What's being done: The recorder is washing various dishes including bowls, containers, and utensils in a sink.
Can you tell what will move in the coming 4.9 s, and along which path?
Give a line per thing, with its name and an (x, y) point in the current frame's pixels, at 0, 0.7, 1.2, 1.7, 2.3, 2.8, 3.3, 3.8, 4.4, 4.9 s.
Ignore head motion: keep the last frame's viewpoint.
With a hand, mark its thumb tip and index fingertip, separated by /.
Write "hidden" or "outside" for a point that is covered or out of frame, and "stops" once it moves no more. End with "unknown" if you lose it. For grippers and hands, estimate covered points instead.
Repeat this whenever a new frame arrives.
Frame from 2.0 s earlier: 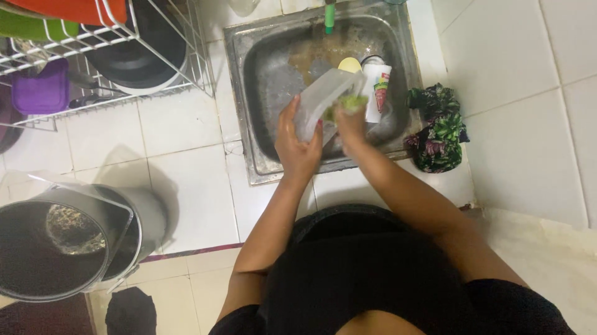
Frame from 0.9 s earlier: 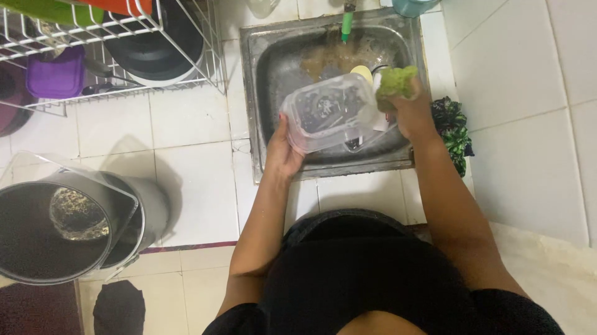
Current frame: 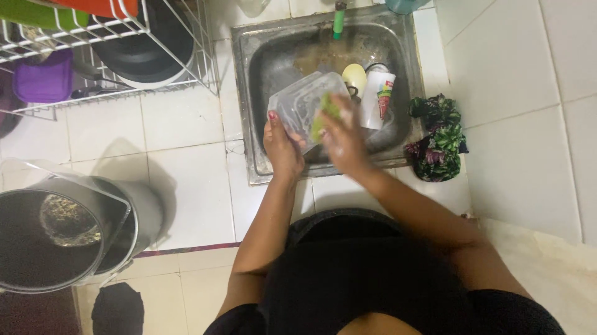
clear plastic container: (308, 107) (321, 124) (321, 109) (326, 104) (336, 130) (343, 119) (318, 115) (305, 101) (306, 83) (320, 72)
green sponge: (326, 116) (315, 117) (312, 108) (324, 123) (350, 90) (308, 122) (360, 91) (318, 116) outside outside
left hand: (272, 115)/(288, 116) (283, 124)/(312, 129) (299, 116)/(316, 124) (279, 117)/(293, 110) (286, 124)/(300, 122) (294, 128)/(311, 136) (279, 124)/(288, 132) (285, 116)/(295, 124) (288, 86)/(292, 89) (325, 86)/(317, 71)
right hand: (322, 130)/(317, 109) (315, 120)/(313, 98) (309, 119)/(306, 110) (331, 137)/(331, 129) (357, 85)/(350, 74) (307, 138)/(308, 133) (352, 103)/(357, 82) (322, 129)/(326, 102) outside outside

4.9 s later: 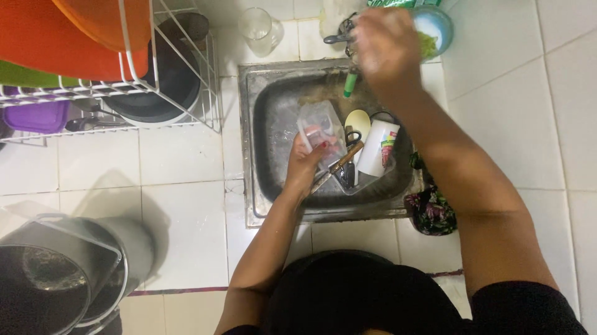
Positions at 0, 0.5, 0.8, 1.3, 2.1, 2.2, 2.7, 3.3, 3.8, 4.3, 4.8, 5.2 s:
clear plastic container: (321, 130) (325, 131) (329, 131) (329, 130) (319, 139) (318, 139) (320, 133) (323, 135) (336, 115) (336, 121) (319, 130) (302, 129)
metal tap handle: (338, 38) (335, 51) (334, 59) stops
left hand: (325, 145)/(317, 128) (296, 138)/(300, 133) (295, 139)/(303, 137) (289, 140)/(309, 136) (287, 143)/(311, 137) (287, 143)/(310, 138) (285, 142)/(309, 135) (282, 139)/(300, 133) (314, 123)/(300, 105) (352, 109)/(331, 84) (291, 114)/(289, 121) (291, 135)/(271, 134)
right hand: (362, 36)/(362, 25) (328, 61)/(323, 47) (329, 69)/(324, 57) (352, 69)/(348, 50) (335, 83)/(334, 107) (335, 82)/(331, 102) (334, 111)/(325, 116) (350, 104)/(342, 103) (372, 98)/(366, 103) (364, 105)/(353, 113) (350, 97)/(342, 101) (329, 96)/(326, 103)

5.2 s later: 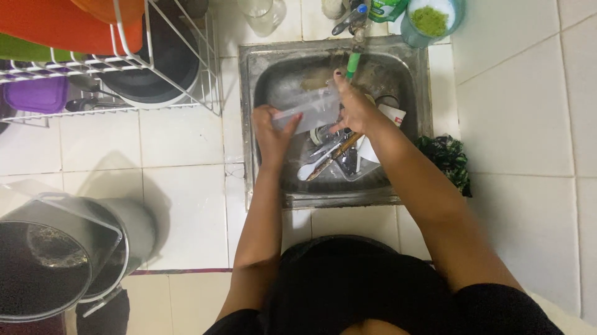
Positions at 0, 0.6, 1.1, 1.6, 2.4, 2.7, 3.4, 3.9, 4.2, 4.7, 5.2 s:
clear plastic container: (308, 110) (322, 124) (324, 130) (340, 123) (378, 120) (365, 106) (316, 103) (318, 110) (309, 108) (312, 114) (327, 116)
left hand: (297, 115)/(275, 114) (279, 125)/(280, 114) (279, 130)/(277, 118) (300, 128)/(301, 123) (346, 106)/(334, 105) (333, 114)/(330, 102) (286, 124)/(277, 102) (308, 140)/(284, 113) (314, 150)/(286, 120) (290, 128)/(292, 127) (304, 132)/(309, 128)
right hand: (336, 75)/(333, 83) (352, 111)/(344, 101) (360, 125)/(352, 105) (374, 124)/(370, 100) (410, 136)/(422, 104) (398, 121)/(409, 97) (352, 103)/(348, 95) (334, 88)/(329, 87) (331, 94)/(327, 88) (336, 91)/(331, 87) (344, 95)/(343, 96)

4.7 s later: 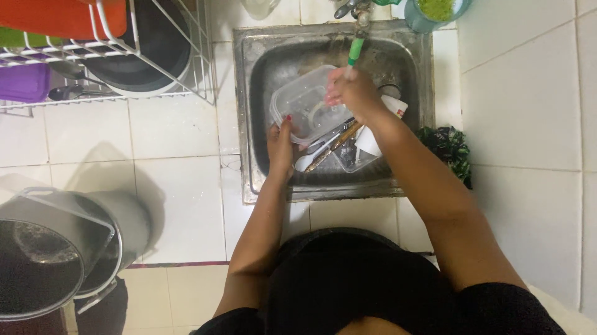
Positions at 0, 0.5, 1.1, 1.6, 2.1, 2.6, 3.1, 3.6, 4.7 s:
clear plastic container: (311, 104) (327, 106) (331, 106) (315, 111) (312, 114) (319, 110) (310, 98) (315, 95) (387, 78)
left hand: (289, 119)/(290, 118) (303, 123)/(308, 119) (306, 121)/(309, 115) (283, 128)/(290, 125) (288, 133)/(292, 131) (302, 140)/(297, 131) (295, 132)/(293, 125) (294, 125)/(294, 122) (361, 90)/(343, 68)
right hand: (336, 80)/(330, 76) (344, 85)/(343, 85) (334, 99)/(335, 94) (355, 96)/(354, 90) (344, 109)/(339, 102) (349, 110)/(354, 100) (342, 86)/(349, 85) (346, 82)/(347, 81) (430, 95)/(425, 89)

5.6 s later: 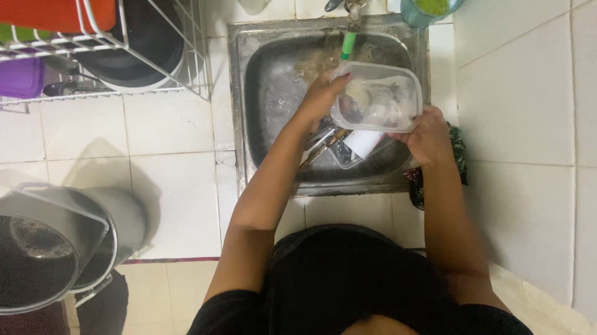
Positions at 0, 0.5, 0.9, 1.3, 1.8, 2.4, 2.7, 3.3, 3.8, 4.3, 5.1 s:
clear plastic container: (376, 97) (331, 96) (344, 91) (326, 91) (311, 100) (356, 103) (344, 112) (327, 115) (331, 135) (329, 131) (340, 120)
left hand: (350, 77)/(352, 69) (323, 97)/(302, 70) (330, 132)/(327, 78) (317, 142)/(302, 96) (282, 110)/(268, 100) (321, 102)/(322, 100) (324, 113)/(324, 110) (301, 140)/(290, 124) (196, 171)/(192, 159) (141, 144)/(123, 130) (319, 145)/(320, 122)
right hand: (415, 115)/(410, 107) (355, 100)/(352, 94) (346, 72)/(339, 68) (337, 56)/(336, 52) (341, 73)/(346, 67) (381, 106)/(388, 101) (357, 138)/(376, 119) (338, 165)/(372, 124) (340, 166)/(349, 133) (335, 159)/(349, 127) (346, 150)/(369, 120)

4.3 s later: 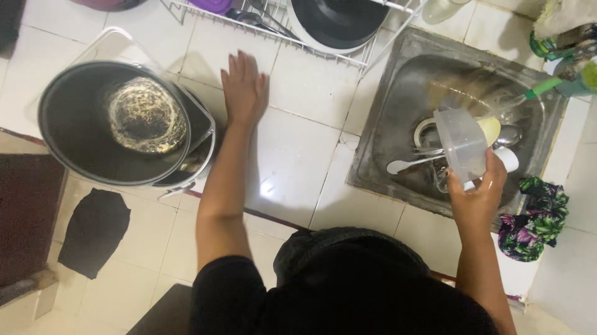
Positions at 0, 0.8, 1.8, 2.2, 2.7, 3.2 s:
clear plastic container: (462, 145) (472, 140) (490, 156) (475, 156) (489, 158) (480, 151)
left hand: (264, 77)/(253, 57) (422, 156)/(432, 136) (427, 163)/(419, 129) (283, 164)/(260, 137) (416, 157)/(411, 138) (403, 132)/(406, 132)
right hand: (449, 174)/(490, 150) (462, 170)/(504, 152) (480, 189)/(525, 176) (473, 184)/(510, 170) (505, 183)/(513, 181) (488, 179)/(512, 173)

